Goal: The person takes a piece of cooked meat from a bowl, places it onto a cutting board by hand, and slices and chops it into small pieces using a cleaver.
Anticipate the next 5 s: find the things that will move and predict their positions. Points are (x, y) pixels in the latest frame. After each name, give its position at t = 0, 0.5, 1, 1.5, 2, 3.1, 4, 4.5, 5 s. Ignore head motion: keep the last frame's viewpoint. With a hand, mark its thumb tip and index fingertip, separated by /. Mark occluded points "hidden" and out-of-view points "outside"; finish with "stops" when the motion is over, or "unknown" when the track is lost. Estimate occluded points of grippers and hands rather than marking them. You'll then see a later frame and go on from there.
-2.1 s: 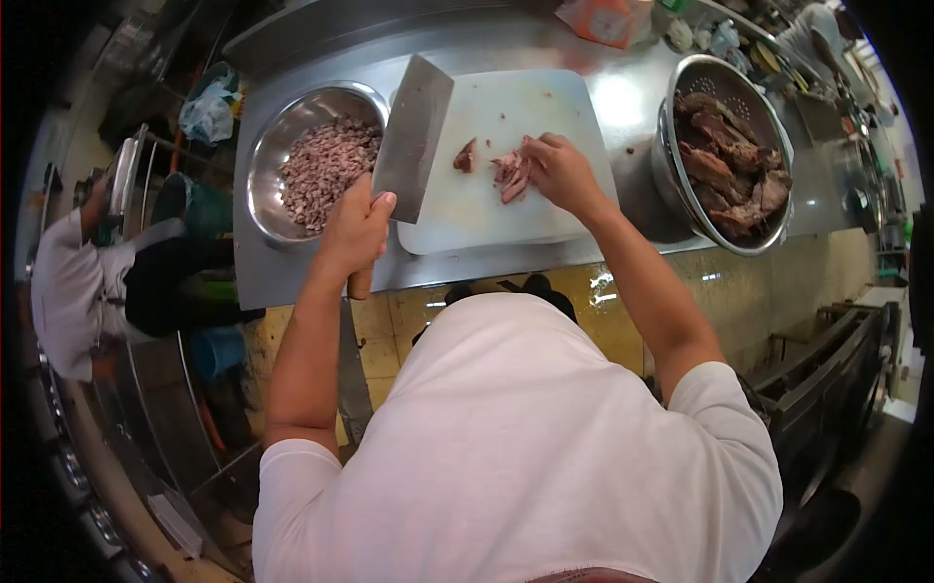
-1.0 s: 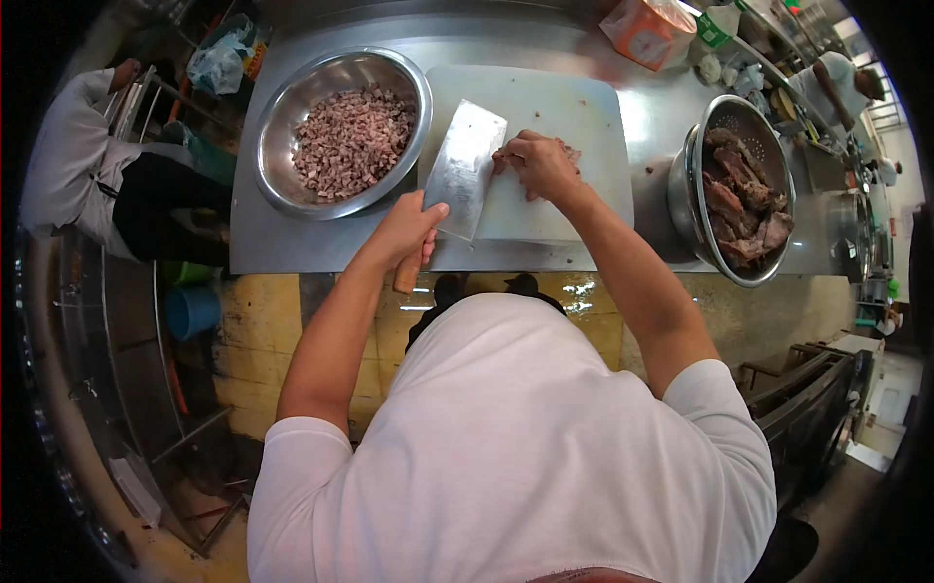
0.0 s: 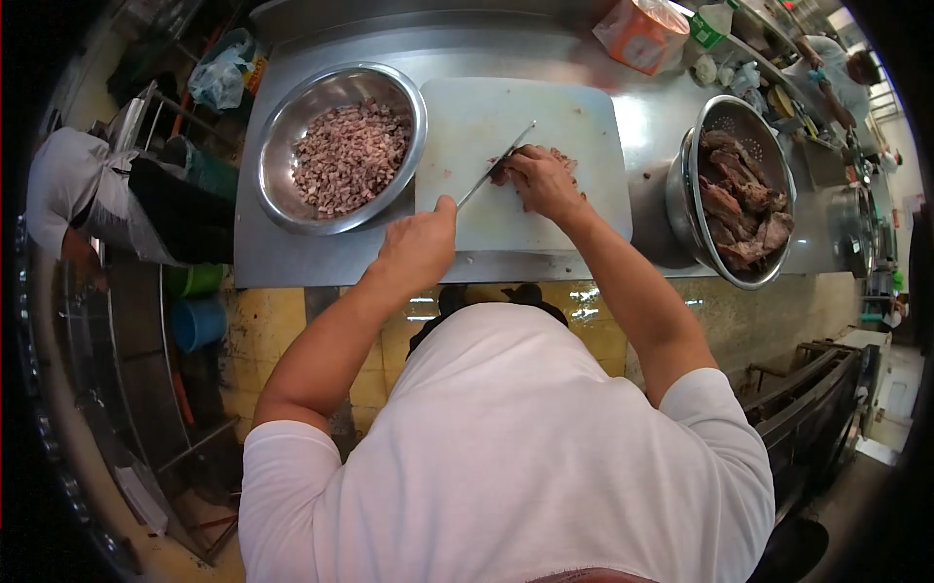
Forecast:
steel cleaver with wooden handle: (485, 176) (490, 172) (490, 166) (509, 168) (500, 174) (477, 184) (487, 192) (499, 181) (468, 180)
left hand: (442, 228)/(437, 219) (455, 217)/(445, 211) (454, 213)/(444, 206) (460, 220)/(458, 210) (454, 227)/(453, 215) (448, 233)/(439, 224) (448, 254)/(442, 246) (457, 244)/(455, 232) (447, 232)/(432, 232)
right hand: (512, 172)/(506, 165) (514, 175)/(510, 169) (518, 178)/(508, 174) (517, 181)/(514, 174) (518, 178)/(520, 177) (488, 194)/(487, 182) (500, 200)/(494, 179) (503, 199)/(500, 186) (491, 174)/(489, 162)

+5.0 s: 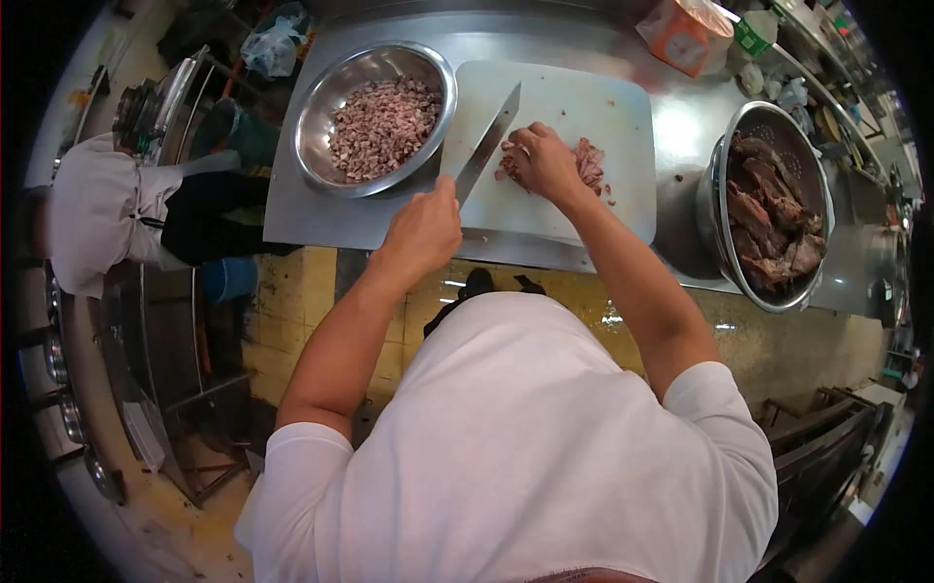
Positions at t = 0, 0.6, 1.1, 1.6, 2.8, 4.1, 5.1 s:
steel cleaver with wooden handle: (482, 154) (492, 159) (507, 164) (512, 174) (499, 184) (508, 173) (557, 140)
bunch of pink cooked meat strips: (588, 165) (588, 165) (588, 165) (588, 165) (570, 176) (542, 171) (547, 172)
left hand: (456, 202)/(442, 201) (456, 205)/(444, 203) (457, 222)/(458, 213) (459, 235)/(457, 224) (479, 230)/(462, 232) (483, 222)/(470, 220) (522, 191)/(513, 186)
right hand: (512, 152)/(512, 141) (511, 148)/(510, 145) (524, 180)/(523, 171) (528, 181)/(527, 170) (543, 185)/(543, 115) (538, 173)/(540, 152) (552, 174)/(557, 161)

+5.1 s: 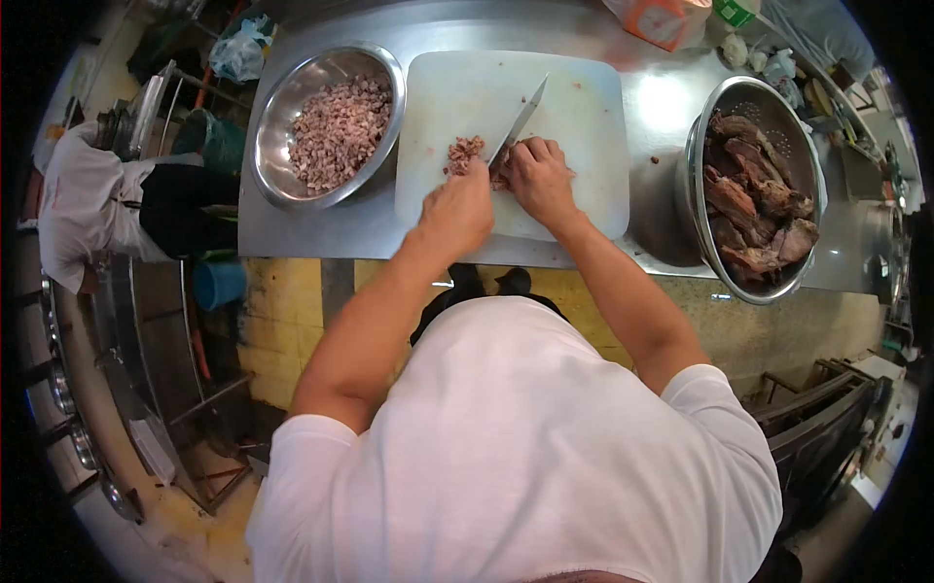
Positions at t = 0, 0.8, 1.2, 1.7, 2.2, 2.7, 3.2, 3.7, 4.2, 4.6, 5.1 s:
steel cleaver with wooden handle: (512, 134) (516, 144) (519, 155) (536, 129) (533, 137) (530, 148) (540, 147) (542, 155) (549, 143) (546, 158) (524, 148)
bunch of pink cooked meat strips: (504, 169) (503, 167) (514, 173) (521, 177) (524, 178) (529, 168) (525, 163) (527, 165) (529, 165) (528, 165) (532, 173)
left hand: (477, 192)/(468, 187) (488, 202)/(477, 198) (477, 224)/(476, 209) (503, 177)/(490, 169) (505, 186)/(491, 179) (481, 224)/(479, 205) (498, 211)/(494, 194) (496, 229)/(494, 206) (500, 202)/(499, 181) (495, 224)/(493, 205) (495, 198)/(481, 193)
right hand: (512, 168)/(517, 155) (517, 167)/(519, 155) (532, 162)/(532, 152) (532, 161)/(534, 152) (532, 162)/(536, 149) (537, 188)/(543, 150) (538, 193)/(539, 162) (546, 195)/(545, 173) (546, 193)/(547, 173) (548, 195)/(548, 176) (548, 160)/(556, 122)

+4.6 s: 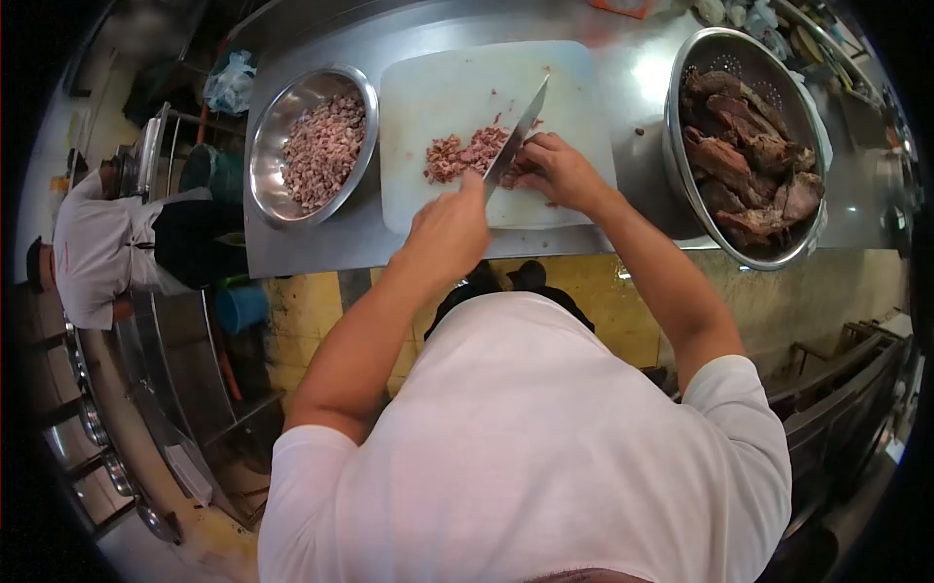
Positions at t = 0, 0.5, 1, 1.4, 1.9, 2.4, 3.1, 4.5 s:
steel cleaver with wooden handle: (511, 146) (487, 140) (523, 143) (526, 141) (524, 155) (535, 141) (549, 146) (560, 155)
left hand: (469, 219)/(466, 200) (464, 193)/(452, 190) (481, 209)/(479, 193) (482, 209)/(480, 193) (478, 227)/(475, 210) (495, 204)/(492, 191) (513, 192)/(500, 187) (521, 209)/(510, 203)
right hand: (527, 183)/(524, 163) (521, 148)/(522, 108) (531, 182)/(524, 162) (531, 182)/(528, 165) (530, 179)/(530, 163) (540, 178)/(539, 164) (551, 175)/(551, 167) (558, 183)/(557, 176)

